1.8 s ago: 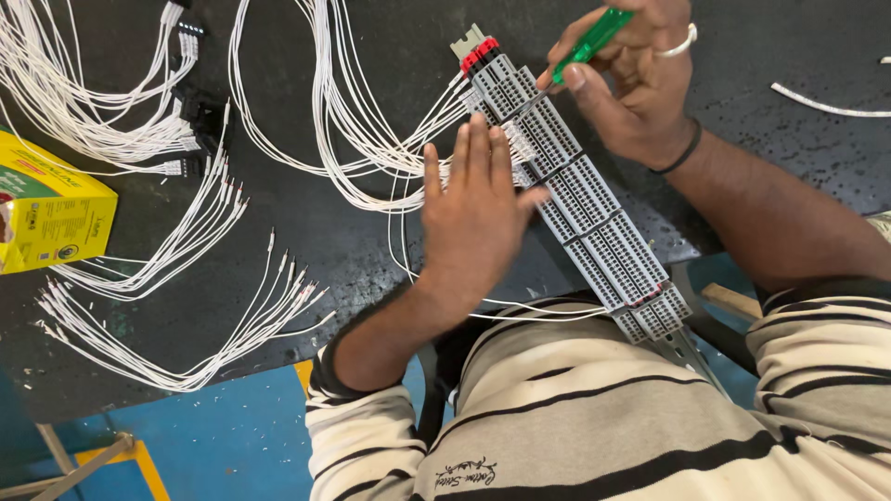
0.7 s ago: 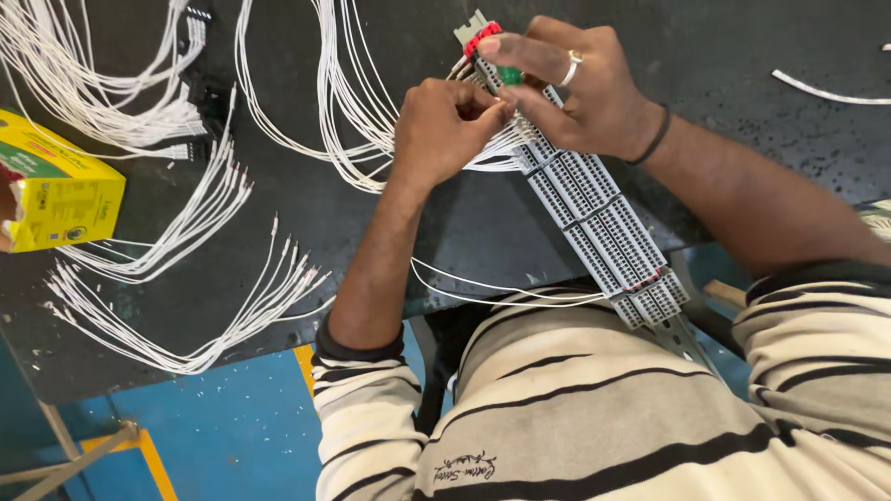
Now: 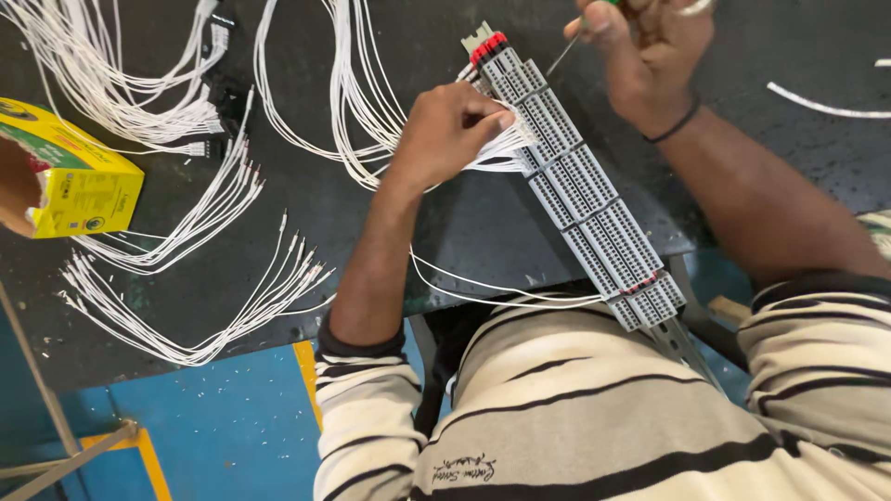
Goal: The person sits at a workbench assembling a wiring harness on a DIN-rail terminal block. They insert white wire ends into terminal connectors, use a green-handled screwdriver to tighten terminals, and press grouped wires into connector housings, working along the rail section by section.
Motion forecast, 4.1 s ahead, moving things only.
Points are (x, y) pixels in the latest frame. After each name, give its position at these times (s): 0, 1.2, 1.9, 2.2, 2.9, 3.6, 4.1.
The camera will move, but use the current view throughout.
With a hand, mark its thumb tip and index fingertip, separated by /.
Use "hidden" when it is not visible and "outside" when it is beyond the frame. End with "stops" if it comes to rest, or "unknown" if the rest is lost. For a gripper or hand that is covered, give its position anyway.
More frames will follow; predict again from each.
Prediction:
green-handled screwdriver: (585, 25) (546, 39) (576, 67) (578, 74) (585, 73) (588, 64) (585, 59)
left hand: (511, 118)/(505, 110) (549, 223)/(485, 149) (557, 222)/(488, 146) (559, 224)/(493, 147) (559, 226)/(491, 146) (551, 210)/(504, 135) (546, 210)/(501, 138)
right hand: (600, 2)/outside (548, 88)/(534, 69) (560, 86)/(604, 16) (566, 97)/(605, 33) (566, 93)/(605, 26) (574, 82)/(612, 10) (570, 79)/(607, 14)

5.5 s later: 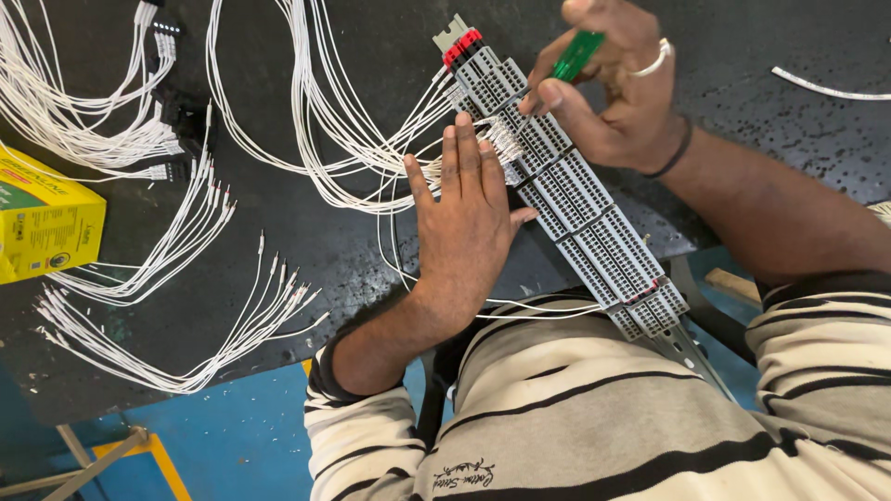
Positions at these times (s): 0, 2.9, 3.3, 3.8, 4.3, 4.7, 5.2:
green-handled screwdriver: (571, 63) outside stops
white wire bundle with pale connector: hidden outside (476, 83) (373, 200) (444, 241) (492, 258) (493, 260)
left hand: (538, 216)/(481, 143) outside (237, 176)/(213, 180) (64, 220)/(60, 174) (377, 41)/(382, 43) (492, 106)/(499, 106) (475, 86)/(471, 62)
right hand: (550, 86)/(584, 10) (549, 35)/outside outside/(607, 59) (586, 17)/(556, 125) (544, 78)/(487, 110) (502, 39)/(477, 25) (507, 39)/(481, 26)

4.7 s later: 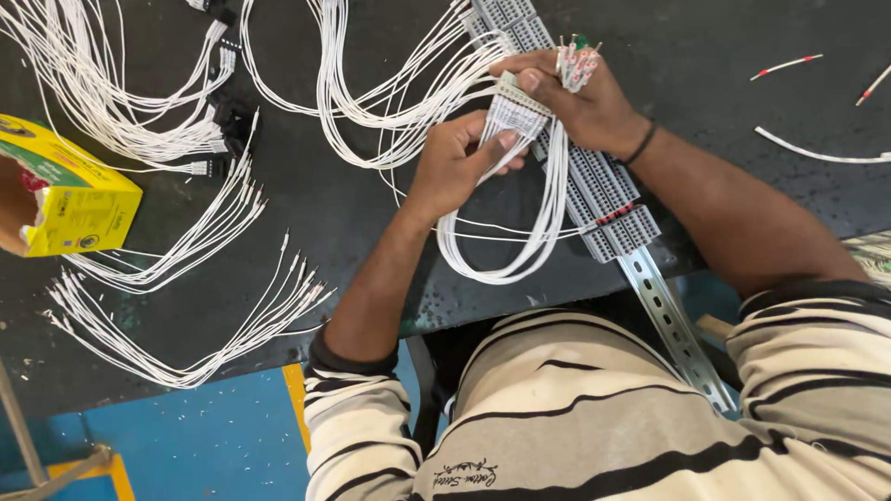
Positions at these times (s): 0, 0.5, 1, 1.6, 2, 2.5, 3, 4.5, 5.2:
left hand: (508, 135)/(514, 137) (494, 116)/(493, 96) (501, 115)/(468, 99) (503, 118)/(472, 95) (507, 123)/(480, 87) (504, 122)/(477, 83) (505, 122)/(480, 86) (522, 133)/(487, 81) (528, 143)/(492, 77)
right hand: (523, 78)/(501, 66) (527, 77)/(504, 67) (521, 95)/(503, 81) (522, 93)/(502, 80) (523, 95)/(503, 79) (525, 90)/(503, 75) (523, 95)/(501, 78) (521, 101)/(501, 84) (518, 103)/(499, 85)

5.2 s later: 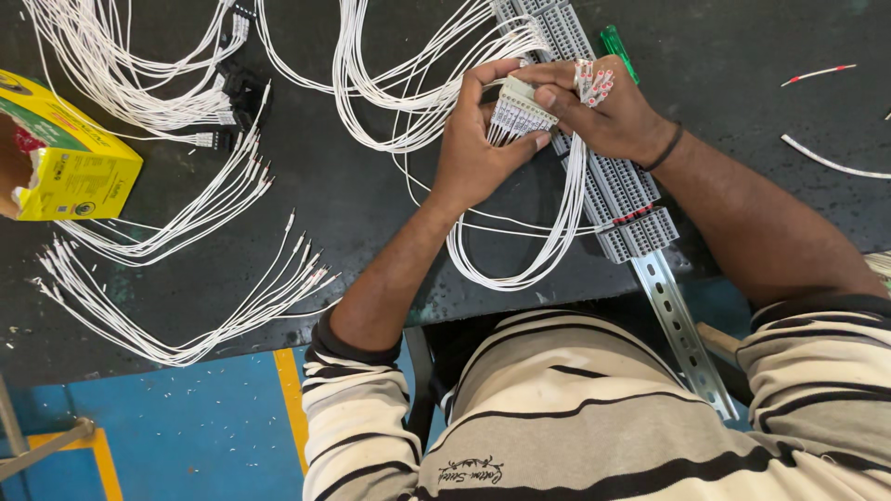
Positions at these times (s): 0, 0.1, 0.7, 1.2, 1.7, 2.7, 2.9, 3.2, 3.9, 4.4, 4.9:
white wire bundle with pale connector: (504, 281) (504, 282) (506, 277) (506, 277) (505, 277) (504, 278) (504, 278) (503, 277) (500, 242) (378, 202) (351, 201)
left hand: (545, 137)/(514, 66) (544, 136)/(515, 65) (503, 116)/(482, 60) (508, 119)/(489, 66) (515, 128)/(497, 70) (528, 137)/(512, 79) (532, 140)/(517, 80) (538, 141)/(521, 84) (499, 131)/(486, 83) (568, 163)/(561, 139) (547, 149)/(529, 147)
right hand: (539, 94)/(520, 74) (541, 92)/(520, 73) (548, 80)/(525, 64) (548, 82)/(523, 65) (546, 81)/(524, 64) (546, 83)/(522, 65) (544, 84)/(521, 64) (548, 81)/(526, 63) (599, 31)/(574, 49) (584, 135)/(556, 34) (609, 130)/(607, 15)

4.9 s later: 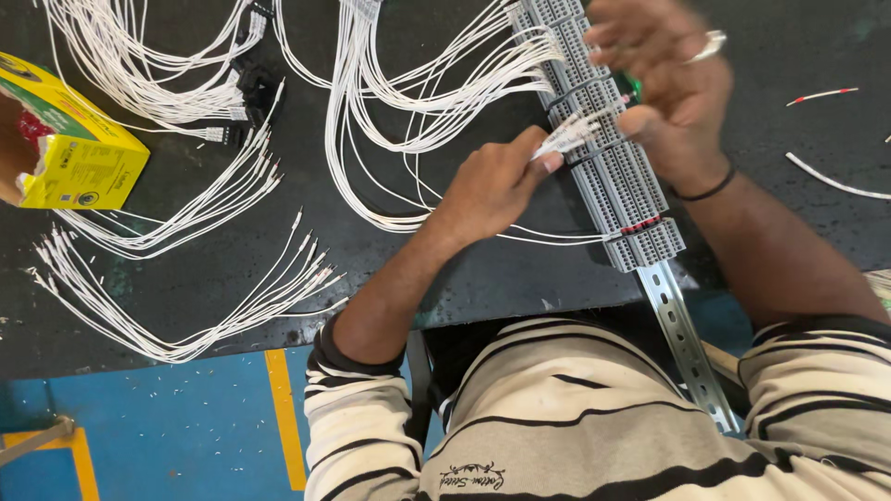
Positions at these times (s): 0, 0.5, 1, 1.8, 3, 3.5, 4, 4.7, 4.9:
green-handled screwdriver: (633, 86) (633, 86) (633, 86) (633, 86) (633, 86) (633, 86) (620, 72) (605, 71) (593, 79)
white wire bundle with pale connector: (359, 202) (356, 197) (350, 190) (348, 195) (337, 191) stops
left hand: (556, 158)/(538, 155) (555, 153)/(540, 149) (542, 129)/(525, 112) (550, 137)/(538, 113) (530, 128)/(514, 122) (527, 133)/(506, 134) (532, 169)/(507, 162) (541, 186)/(543, 165) (546, 185)/(556, 158)
right hand: (624, 140)/(624, 28) (606, 110)/(613, 64) (569, 101)/(564, 77) (566, 132)/(573, 69) (554, 123)/(560, 111) (555, 122)/(532, 62) (610, 106)/(613, 68) (579, 133)/(574, 74) (575, 142)/(567, 86)

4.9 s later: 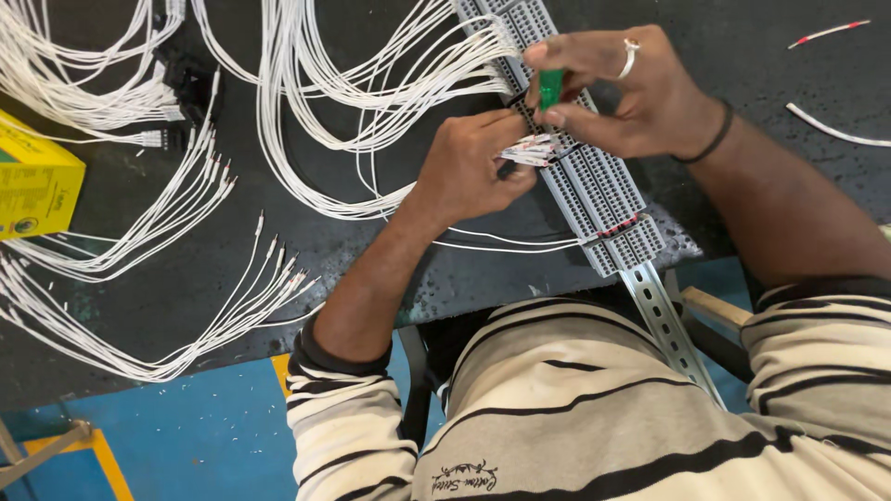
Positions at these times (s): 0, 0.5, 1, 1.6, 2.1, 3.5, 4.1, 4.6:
green-handled screwdriver: (550, 89) hidden hidden (557, 84) (560, 70) (565, 39) (566, 37) (593, 37)
left hand: (526, 161)/(534, 131) (534, 167)/(519, 149) (511, 136)/(507, 119) (517, 129)/(494, 124) (507, 119)/(480, 114) (509, 130)/(491, 121) stops
right hand: (553, 112)/(538, 51) (542, 140)/(531, 123) (585, 93)/(594, 69) (545, 127)/(549, 104) (539, 114)/(544, 91) (567, 49)/(571, 11) (569, 53)/outside (588, 52)/(593, 18)

